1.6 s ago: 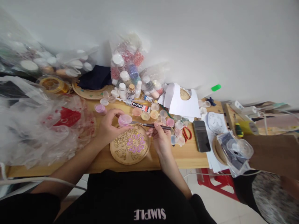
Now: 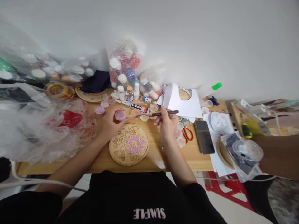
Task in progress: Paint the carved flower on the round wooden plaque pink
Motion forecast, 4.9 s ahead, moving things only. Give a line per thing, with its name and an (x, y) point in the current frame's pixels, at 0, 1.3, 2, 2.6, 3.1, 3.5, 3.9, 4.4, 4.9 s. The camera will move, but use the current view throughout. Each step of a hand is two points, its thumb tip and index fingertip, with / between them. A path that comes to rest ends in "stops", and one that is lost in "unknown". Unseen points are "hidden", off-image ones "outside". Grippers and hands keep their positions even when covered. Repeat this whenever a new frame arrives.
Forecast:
palette knife with dark handle: (160, 114) (164, 115) (164, 115) (163, 115) (162, 115) (203, 118) (210, 122) (205, 122) (198, 120)
small pot of lilac-pink paint: (120, 115) (121, 112) (123, 108) stops
left hand: (125, 117)/(122, 111) (122, 117)/(119, 103) (119, 115)/(117, 103) (121, 115)/(114, 99) (121, 118)/(115, 100) (123, 120)/(114, 99) (117, 124)/(112, 118) (118, 128)/(113, 133) unknown
right hand: (161, 102)/(160, 116) (168, 105)/(164, 118) (169, 105)/(164, 117) (168, 104)/(162, 116) (167, 105)/(162, 116) (225, 103)/(210, 114) (217, 114)/(209, 121) (212, 112)/(207, 120) (207, 112)/(204, 119)

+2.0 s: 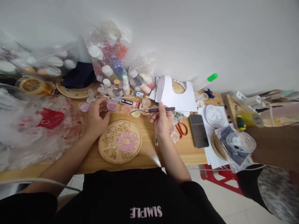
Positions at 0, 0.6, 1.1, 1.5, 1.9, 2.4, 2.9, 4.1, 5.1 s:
palette knife with dark handle: (155, 110) (154, 110) (153, 110) (195, 112) (204, 116) (199, 115) (192, 114) (197, 119) (198, 120)
left hand: (109, 111)/(105, 98) (111, 111)/(102, 94) (111, 115)/(103, 96) (113, 117)/(102, 95) (106, 121)/(102, 116) (108, 125)/(104, 131) unknown
right hand: (160, 99)/(156, 112) (159, 98)/(154, 112) (157, 98)/(153, 111) (219, 95)/(204, 107) (211, 107)/(203, 114) (206, 105)/(201, 114) (201, 106)/(198, 113) (209, 109)/(202, 117) (209, 111)/(202, 118)

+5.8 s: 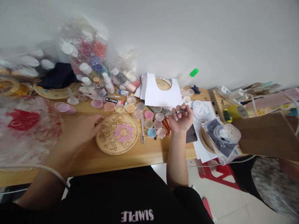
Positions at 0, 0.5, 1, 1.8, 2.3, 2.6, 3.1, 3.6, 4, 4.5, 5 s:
palette knife with dark handle: (178, 111) (178, 112) (180, 111) (179, 114) (179, 114) (176, 113) (174, 111) (147, 105) (104, 114) (100, 99) (98, 98)
small pot of deep pink paint: (149, 114) (149, 114) hidden hidden (110, 99) (91, 117) (92, 114) (82, 112) (78, 114) (75, 113) (76, 113)
left hand: (102, 120)/(103, 121) (123, 111)/(122, 109) (145, 115)/(148, 118) (149, 111)/(150, 115) (112, 103)/(114, 93) (94, 118)/(94, 111) (91, 114)/(95, 112) (84, 114)/(86, 106) (86, 114)/(80, 106) (95, 116)/(83, 101) (96, 117)/(90, 93)
right hand: (185, 100)/(182, 110) (183, 101)/(182, 109) (187, 104)/(184, 111) (189, 104)/(185, 111) (187, 104)/(184, 111) (183, 103)/(181, 111) (185, 103)/(180, 110) (164, 105)/(155, 106) (90, 127)/(80, 115) (82, 124)/(79, 100) (77, 127)/(54, 107)

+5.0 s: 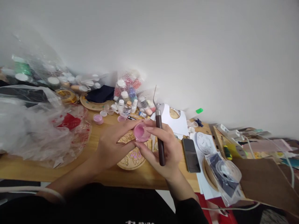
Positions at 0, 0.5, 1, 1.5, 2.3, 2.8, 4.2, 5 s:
palette knife with dark handle: (159, 128) (157, 128) (171, 127) (183, 131) (183, 127) (185, 126) (194, 132) (192, 131)
small pot of deep pink paint: (142, 132) (147, 128) (153, 131) (154, 138) (160, 135) (161, 135) (168, 141) (167, 140)
clear plastic pipette: hidden hidden hidden hidden hidden (118, 113) hidden (108, 97)
left hand: (142, 135)/(150, 122) (146, 132)/(155, 120) (153, 135)/(155, 123) (155, 140)/(159, 133) (123, 123)/(119, 112) (102, 122)/(97, 112) (137, 119)/(137, 120) (107, 89)/(104, 82)
right hand: (137, 140)/(142, 129) (144, 136)/(140, 129) (160, 132)/(155, 125) (178, 124)/(169, 125) (173, 120)/(167, 122) (175, 120)/(169, 122) (184, 124)/(177, 126) (182, 123)/(175, 125)

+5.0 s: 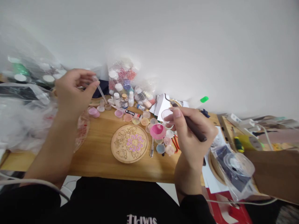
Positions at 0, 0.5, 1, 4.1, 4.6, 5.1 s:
clear plastic pipette: (100, 91) (104, 96) (105, 97) hidden hidden (100, 94)
left hand: (97, 82)/(94, 74) (101, 90)/(101, 87) (102, 92)/(103, 84) unknown

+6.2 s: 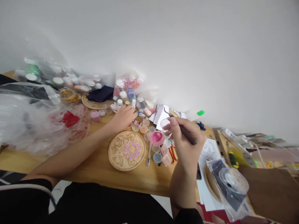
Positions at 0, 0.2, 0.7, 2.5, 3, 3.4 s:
palette knife with dark handle: (181, 128) (181, 128) (181, 129) hidden (194, 161) (194, 162)
small pot of deep pink paint: (157, 138) (157, 138) (156, 138) (153, 127) stops
left hand: (130, 115)/(134, 118) (131, 116)/(134, 118) (147, 133)/(154, 127) (154, 128)/(157, 120) (155, 130)/(157, 123) (155, 130)/(156, 123)

